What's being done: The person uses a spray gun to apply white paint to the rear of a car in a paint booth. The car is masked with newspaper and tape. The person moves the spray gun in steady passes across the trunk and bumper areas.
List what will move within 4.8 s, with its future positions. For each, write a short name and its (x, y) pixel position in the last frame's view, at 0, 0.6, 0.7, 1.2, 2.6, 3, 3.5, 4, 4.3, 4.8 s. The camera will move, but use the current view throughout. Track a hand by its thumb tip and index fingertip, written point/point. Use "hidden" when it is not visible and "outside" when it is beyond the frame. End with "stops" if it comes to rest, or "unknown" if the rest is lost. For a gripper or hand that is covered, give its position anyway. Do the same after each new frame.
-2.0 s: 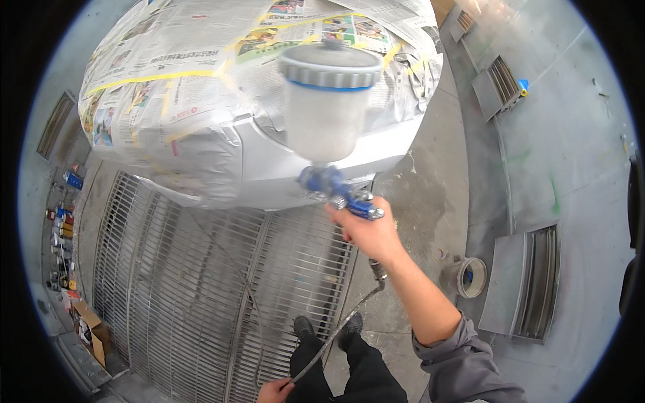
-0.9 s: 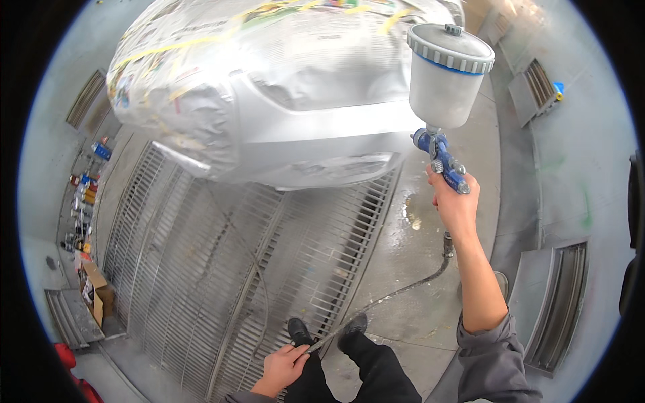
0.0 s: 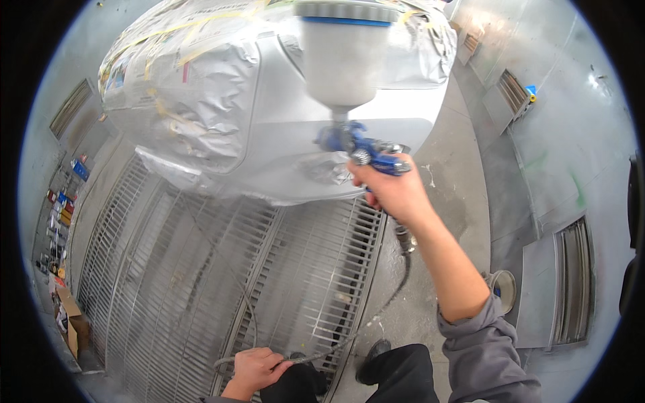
blue spray gun with white paint cup: (343, 126) (492, 145) (497, 153) (388, 155) (460, 179) (413, 190) (287, 220) (354, 198) (403, 195) (356, 205)
gray air hose: (322, 355) (359, 325) (359, 322) (347, 329) (353, 328) (351, 325) (282, 325) (331, 317) stops
left hand: (292, 363)/(281, 362) (337, 324)/(326, 323) (339, 321)/(327, 320) (332, 329)/(321, 328) (340, 327)/(326, 326) (340, 326)/(325, 327) (332, 330)/(318, 331) stops
right hand: (349, 166)/(361, 180) (483, 164)/(484, 169) (484, 170)/(484, 174) (384, 188)/(389, 182) (448, 197)/(447, 200) (401, 212)/(404, 208) (293, 240)/(296, 226) (341, 217)/(343, 215) (387, 211)/(388, 207) (341, 222)/(340, 222)

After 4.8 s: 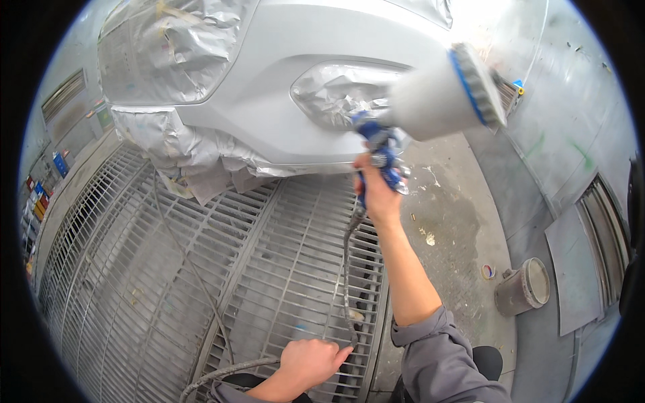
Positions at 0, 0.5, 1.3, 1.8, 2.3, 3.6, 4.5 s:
blue spray gun with white paint cup: (383, 127) (456, 127) (449, 119) (422, 151) (415, 160) (331, 153) (438, 174)
gray air hose: (353, 334) (366, 336) (401, 344) (401, 359) (365, 333) (367, 344) (390, 324)
left hand: (351, 352)/(327, 360) (362, 353)/(338, 359) (387, 352)/(364, 355) (388, 360)/(364, 364) (376, 357)/(350, 364) (364, 356)/(339, 364) (380, 340)/(354, 351)
right hand: (363, 156)/(360, 162) (437, 144)/(432, 153) (449, 144)/(454, 137) (422, 176)/(422, 186) (401, 180)/(398, 192) (326, 184)/(330, 192) (427, 194)/(428, 196)

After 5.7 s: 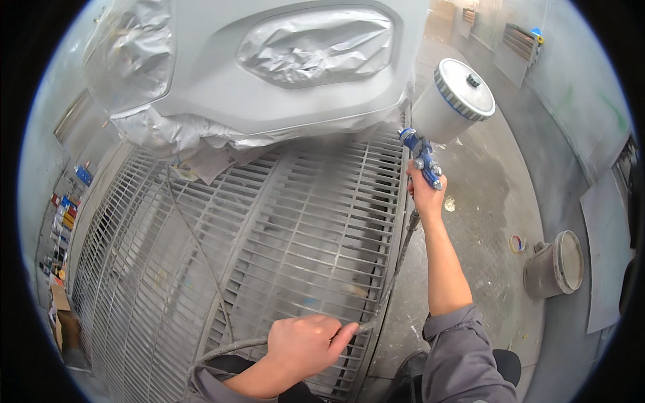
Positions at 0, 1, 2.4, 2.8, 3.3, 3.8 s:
blue spray gun with white paint cup: (420, 143) (291, 187) (474, 74) (506, 44) outside outside
gray air hose: (371, 323) (292, 316) (412, 251) (489, 230) (523, 195) (535, 179)
left hand: (352, 328)/(328, 340) (300, 328)/(283, 333) (406, 271)/(384, 276) (512, 282)/(495, 294) (531, 256)/(518, 257) (541, 215)/(532, 207)
right hand: (410, 163)/(409, 171) (277, 203)/(286, 188) (467, 88)/(464, 93) (504, 57)/(498, 56) (513, 3)/(509, 7) outside

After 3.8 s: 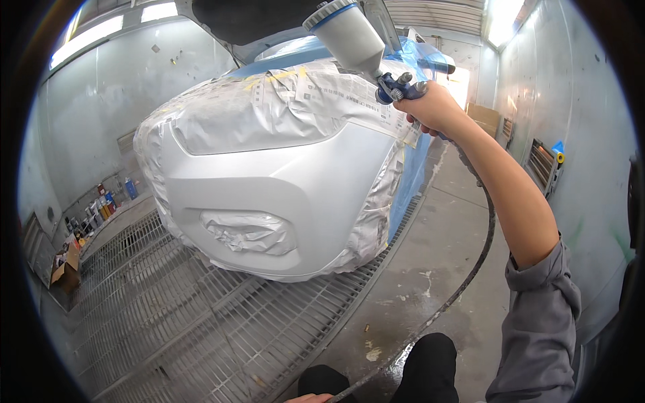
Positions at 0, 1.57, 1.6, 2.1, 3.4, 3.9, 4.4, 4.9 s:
blue spray gun with white paint cup: (383, 83) (425, 114) (427, 116) (435, 127) (394, 154) (439, 143) (410, 174) (336, 219)
gray air hose: (365, 381) (413, 342) (413, 342) (411, 334) (404, 369) (409, 354) (398, 367) (379, 384)
left hand: outside/(333, 399) (395, 378)/(388, 374) (395, 378)/(387, 372) (400, 370)/(392, 361) (391, 393)/(385, 391) (400, 376)/(393, 375) (387, 389)/(381, 390) outside
right hand: (394, 107)/(411, 112) (429, 128)/(427, 132) (431, 129)/(430, 134) (436, 142)/(439, 150) (402, 177)/(404, 184) (438, 161)/(439, 167) (414, 199)/(416, 208) (354, 244)/(355, 246)

